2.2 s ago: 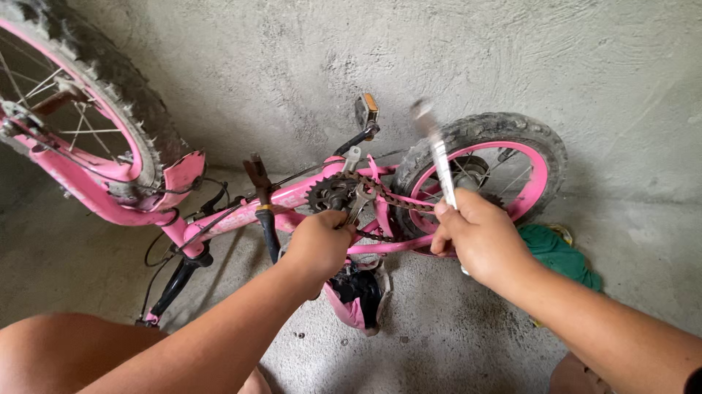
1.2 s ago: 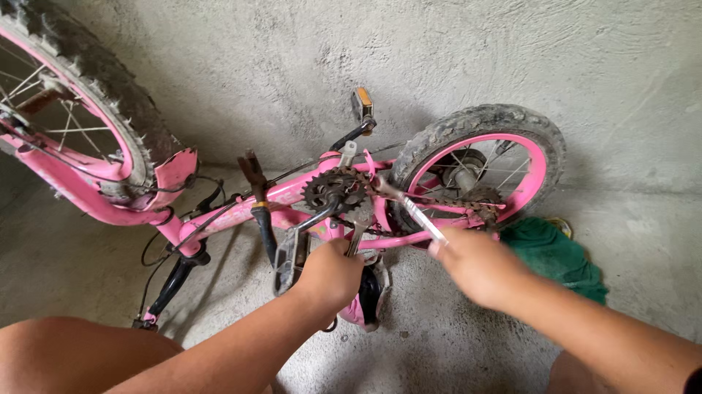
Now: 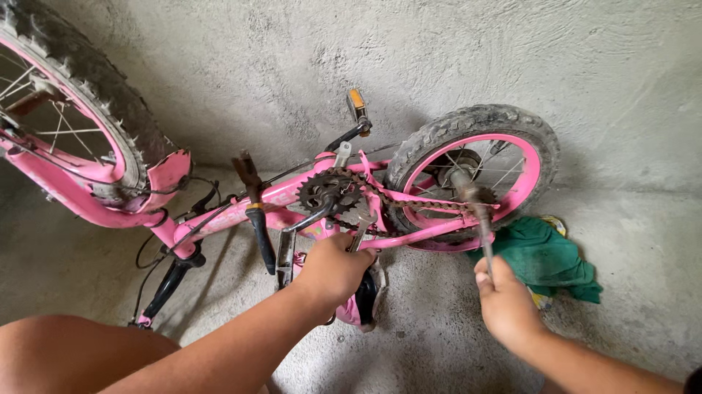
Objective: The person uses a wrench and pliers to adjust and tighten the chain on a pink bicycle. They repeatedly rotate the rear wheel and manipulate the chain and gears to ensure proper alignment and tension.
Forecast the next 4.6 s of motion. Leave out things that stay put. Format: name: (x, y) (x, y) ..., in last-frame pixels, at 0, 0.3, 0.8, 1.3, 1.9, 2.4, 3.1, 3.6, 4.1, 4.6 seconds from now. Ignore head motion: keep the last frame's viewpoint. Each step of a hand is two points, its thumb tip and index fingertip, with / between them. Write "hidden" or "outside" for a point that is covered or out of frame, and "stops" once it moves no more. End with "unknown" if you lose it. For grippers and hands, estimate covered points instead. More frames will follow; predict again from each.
long offset ring wrench: (487, 252) (491, 253) (465, 254) (452, 265) (425, 287) (446, 230) (452, 245) (452, 227) (425, 229) (413, 209)
short open-ended wrench: (352, 250) (353, 249) (349, 241) (347, 243) (346, 233) (339, 241) (337, 237) (337, 226) (334, 208) (270, 169)
rusty bicycle chain: (408, 204) (408, 204) (408, 204) (406, 207) (402, 208) (394, 170) (393, 199) (395, 173) (390, 185) (384, 165)
left hand: (371, 251)/(362, 251) (372, 251)/(364, 251) (367, 242)/(358, 245) (368, 244)/(358, 247) (361, 233)/(358, 237) (357, 249)/(336, 253) (359, 244)/(343, 247) (360, 230)/(351, 236) (343, 210)/(340, 210) (275, 173)/(272, 167)
right hand: (478, 273)/(479, 271) (475, 272)/(474, 267) (450, 280)/(445, 275) (443, 295)/(438, 295) (428, 295)/(427, 305) (446, 231)/(447, 246) (449, 242)/(456, 261) (449, 225)/(453, 245) (423, 230)/(422, 240) (410, 210)/(411, 224)

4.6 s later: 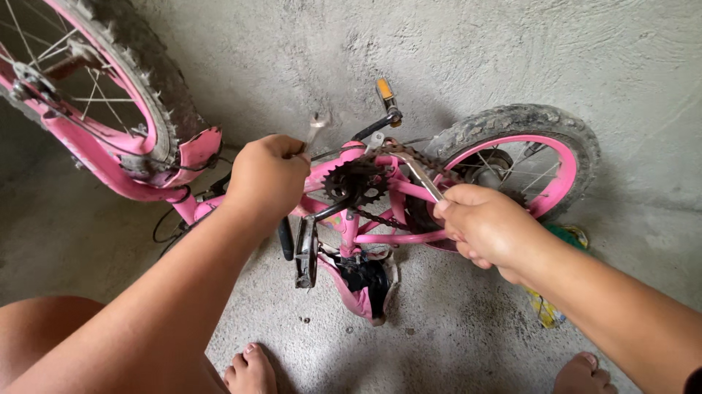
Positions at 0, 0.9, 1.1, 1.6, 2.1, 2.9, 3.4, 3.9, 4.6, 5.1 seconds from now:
long offset ring wrench: (443, 205) (456, 203) (461, 204) (453, 218) (452, 224) (451, 197) (458, 179) (448, 191) (447, 181) (446, 196)
short open-ended wrench: (302, 152) (349, 207) (348, 202) (349, 189) (323, 182) (341, 185) stops
rusty bicycle chain: (418, 158) (424, 157) (429, 159) (420, 171) (418, 177) (418, 173) (412, 175) (413, 179) stops
left hand: (307, 157)/(304, 151) (351, 221)/(354, 225) (348, 211)/(347, 217) (354, 195)/(360, 195) (322, 188)/(323, 184) (345, 189)/(351, 193) stops
right hand: (440, 206)/(440, 220) (453, 197)/(450, 213) (452, 196)/(450, 215) (443, 218)/(448, 233) (439, 235)/(437, 235) (445, 211)/(440, 213) (457, 194)/(452, 178) (457, 213)/(451, 197) (458, 209)/(451, 190) (450, 212)/(450, 190)

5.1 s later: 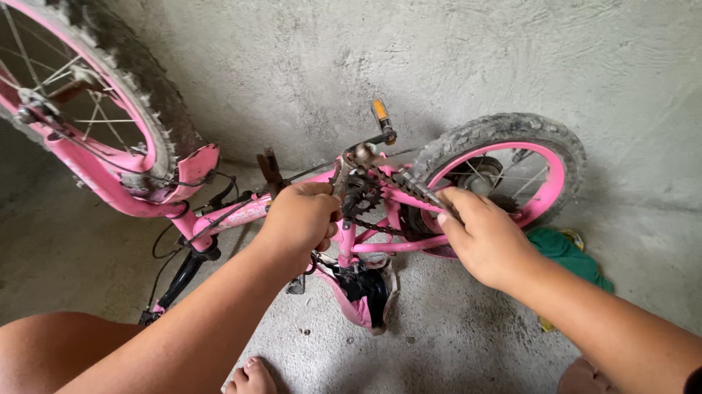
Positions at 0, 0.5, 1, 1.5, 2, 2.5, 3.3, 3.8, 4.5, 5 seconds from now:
long offset ring wrench: (438, 201) (432, 219) (443, 269) (443, 252) (454, 235) (434, 241) (425, 236) (448, 209) (458, 189) (463, 200)
short open-ended wrench: (336, 194) (334, 193) (334, 191) (336, 190) (336, 196) (321, 199) (311, 194) (326, 189) (337, 201) (352, 202)
rusty bicycle chain: (405, 187) (406, 187) (409, 184) (410, 189) (411, 185) (409, 190) (400, 180) (414, 162) (408, 164) (410, 178)
left hand: (338, 202)/(345, 203) (338, 201)/(345, 201) (338, 199)/(346, 202) (338, 196)/(346, 199) (340, 204)/(344, 201) (321, 204)/(319, 199) (311, 199)/(313, 193) (324, 194)/(328, 189) (328, 211)/(331, 205) (351, 199)/(361, 207)
right hand: (442, 217)/(442, 195) (444, 232)/(443, 218) (437, 278)/(450, 287) (454, 271)/(452, 279) (454, 248)/(458, 253) (431, 250)/(444, 261) (427, 245)/(432, 254) (458, 219)/(459, 229) (463, 195)/(470, 207) (464, 207)/(477, 221)

